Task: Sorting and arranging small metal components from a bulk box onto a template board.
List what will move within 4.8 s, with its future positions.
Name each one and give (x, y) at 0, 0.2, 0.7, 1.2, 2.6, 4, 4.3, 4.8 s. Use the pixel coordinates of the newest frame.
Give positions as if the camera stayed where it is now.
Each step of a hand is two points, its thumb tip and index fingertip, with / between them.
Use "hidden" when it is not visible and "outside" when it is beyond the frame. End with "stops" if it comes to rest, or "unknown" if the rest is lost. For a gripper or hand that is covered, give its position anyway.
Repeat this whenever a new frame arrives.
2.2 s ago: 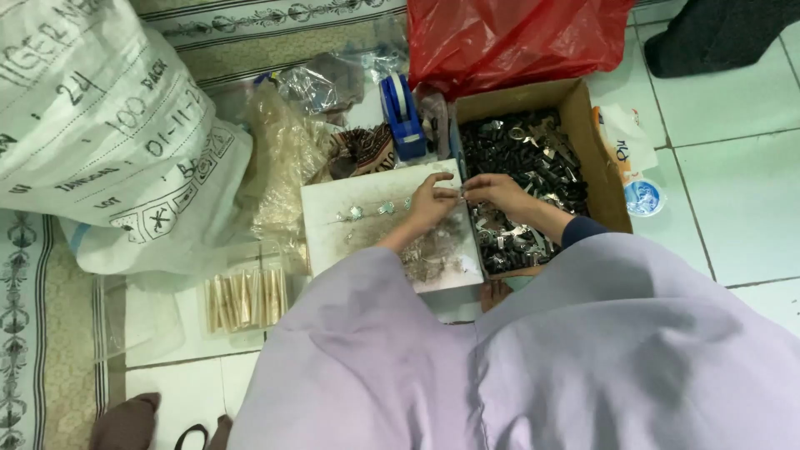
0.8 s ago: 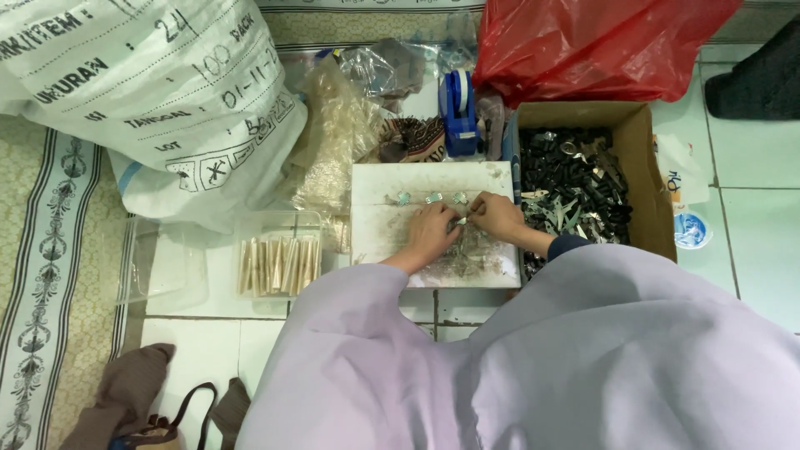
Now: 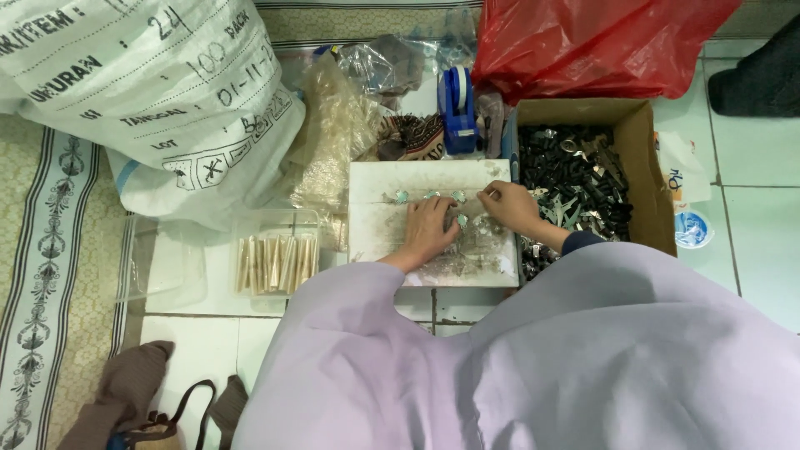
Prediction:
left hand: (456, 220)/(455, 204) (469, 212)/(472, 194) (557, 248)/(562, 233) (542, 245)/(545, 231) (534, 255)/(539, 252) (557, 216)/(555, 213) stops
right hand: (478, 196)/(484, 196) (523, 179)/(525, 182) (573, 242)/(573, 235) (574, 261)/(579, 239) (585, 256)/(585, 256) (582, 222)/(580, 224) (592, 235)/(599, 230) (581, 234)/(582, 228)

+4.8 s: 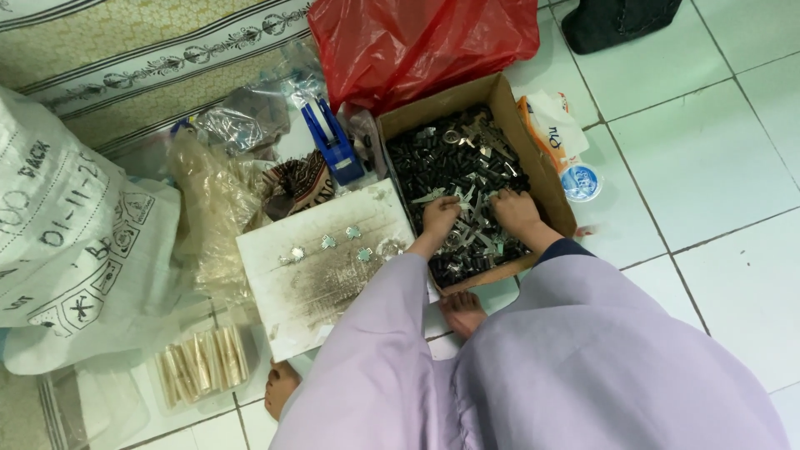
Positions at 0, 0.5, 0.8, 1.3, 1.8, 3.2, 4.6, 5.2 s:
small silver metal piece: hidden hidden hidden hidden (473, 207) (323, 249) (323, 243) (321, 250)
left hand: (461, 209)/(460, 198) (463, 209)/(461, 201) (465, 213)/(467, 206) (471, 259)/(469, 258) (477, 221)/(480, 215) (329, 262)/(329, 253) (328, 241)/(327, 237) (325, 246)/(323, 232)
right hand: (498, 207)/(496, 201) (497, 223)/(489, 215) (499, 211)/(490, 194) (503, 213)/(496, 205) (479, 199)/(476, 191) (335, 244)/(332, 239) (329, 256)/(330, 239) (326, 249)/(326, 238)

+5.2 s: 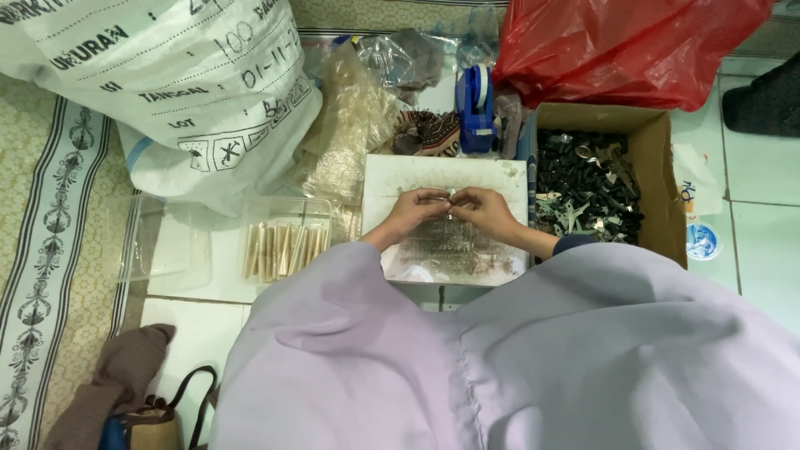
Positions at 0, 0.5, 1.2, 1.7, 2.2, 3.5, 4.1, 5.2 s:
small silver metal piece: (450, 207) (432, 196) (442, 218) (436, 217) (446, 220) stops
small silver metal piece: hidden hidden hidden hidden hidden hidden (558, 221) (535, 197)
left hand: (452, 206)/(449, 194) (435, 198)/(434, 191) (416, 211)/(411, 196) (416, 220)/(417, 211) (439, 215)/(441, 203) (548, 261)/(540, 250) (562, 225)/(552, 219) (537, 194)/(530, 193)
right hand: (449, 210)/(450, 200) (454, 208)/(453, 202) (446, 227)/(448, 223) (442, 227)/(440, 215) (472, 195)/(479, 189) (570, 264)/(567, 254) (590, 234)/(589, 224) (538, 202)/(542, 190)

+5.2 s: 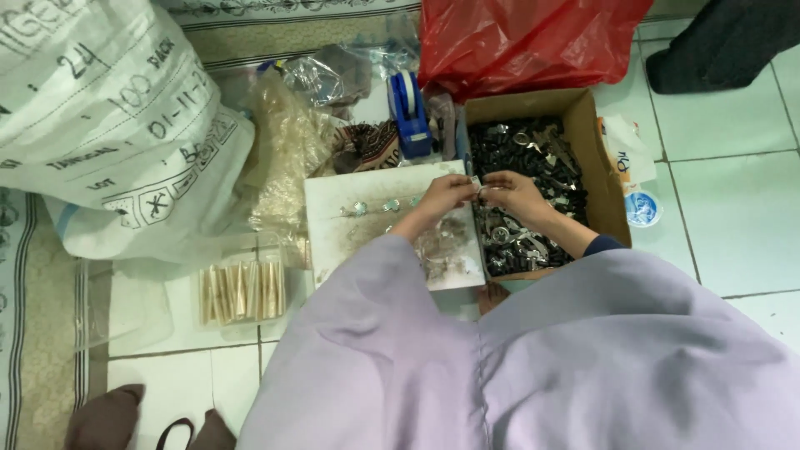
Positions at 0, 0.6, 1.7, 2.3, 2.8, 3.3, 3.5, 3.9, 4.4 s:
small silver metal piece: (478, 186) (374, 207) (356, 224) (355, 221) stops
left hand: (479, 184)/(474, 183) (369, 216)/(367, 207) (360, 235)/(350, 208) (364, 223)/(357, 204) (504, 216)/(500, 191) (509, 223)/(507, 191) (509, 224)/(502, 190) (503, 217)/(499, 195) (499, 218)/(500, 208)
right hand: (481, 192)/(485, 179) (375, 215)/(377, 201) (366, 234)/(361, 215) (392, 204)/(387, 186) (500, 179)/(511, 160) (524, 219)/(543, 184) (526, 222)/(541, 188) (529, 220)/(536, 201) (531, 220)/(532, 205)

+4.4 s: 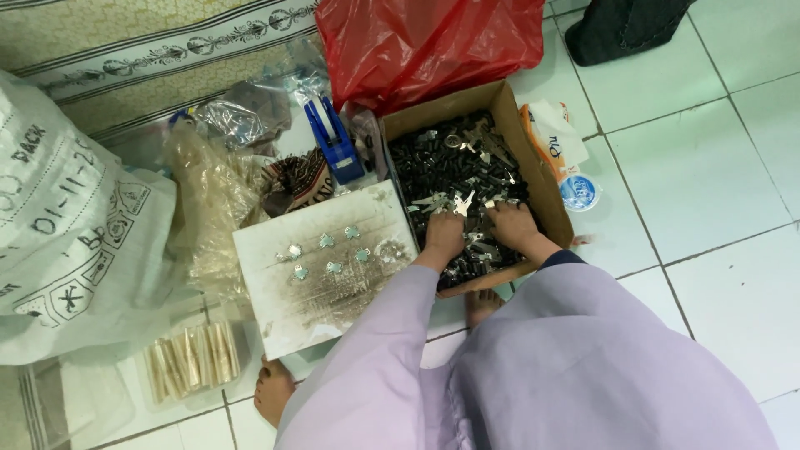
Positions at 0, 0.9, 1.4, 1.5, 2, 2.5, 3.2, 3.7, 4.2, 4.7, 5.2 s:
small silver metal piece: hidden hidden hidden hidden hidden hidden hidden hidden (453, 205) (448, 191) (365, 248)
left hand: (459, 233)/(459, 223) (461, 236)/(463, 230) (460, 232)/(458, 227) (459, 230)/(458, 227) (460, 230)/(458, 221) (452, 214)/(449, 210) (453, 225)/(453, 220) (449, 213)/(448, 215) (467, 208)/(462, 205) (445, 196)/(447, 196) (362, 253)/(362, 252)
right hand: (492, 229)/(490, 213) (485, 214)/(484, 206) (494, 214)/(492, 201) (488, 219)/(492, 201) (491, 221)/(496, 200) (509, 214)/(510, 203) (498, 221)/(487, 209) (498, 220)/(492, 206) (489, 218)/(489, 213) (449, 199)/(452, 191) (371, 254)/(371, 248)

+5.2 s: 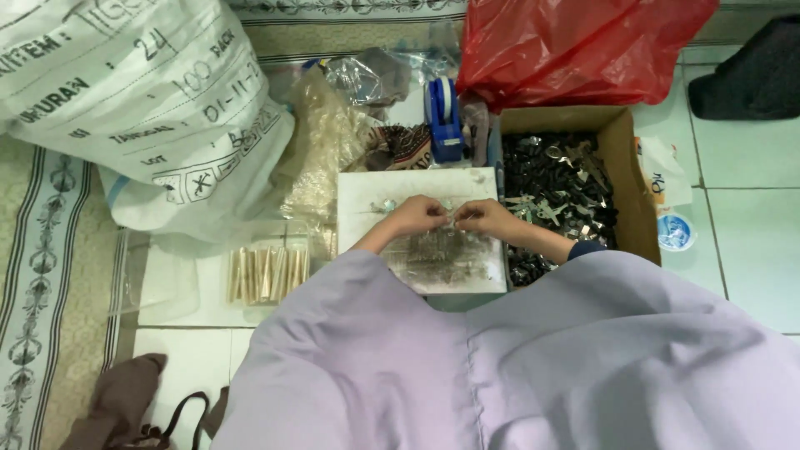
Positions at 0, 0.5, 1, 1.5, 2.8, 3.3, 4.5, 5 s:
small silver metal piece: (451, 217) hidden hidden hidden (438, 236) stops
left hand: (448, 220)/(445, 221) (418, 235)/(424, 224) (417, 227)/(420, 219) (420, 225)/(420, 216) (435, 220)/(435, 211) (424, 219)/(423, 206) (540, 229)/(546, 209) (527, 247)/(529, 230)
right hand: (453, 225)/(453, 220) (445, 243)/(450, 239) (448, 225)/(449, 223) (447, 236)/(448, 232) (449, 224)/(447, 216) (451, 223)/(444, 212) (559, 259)/(566, 227) (553, 259)/(557, 230)

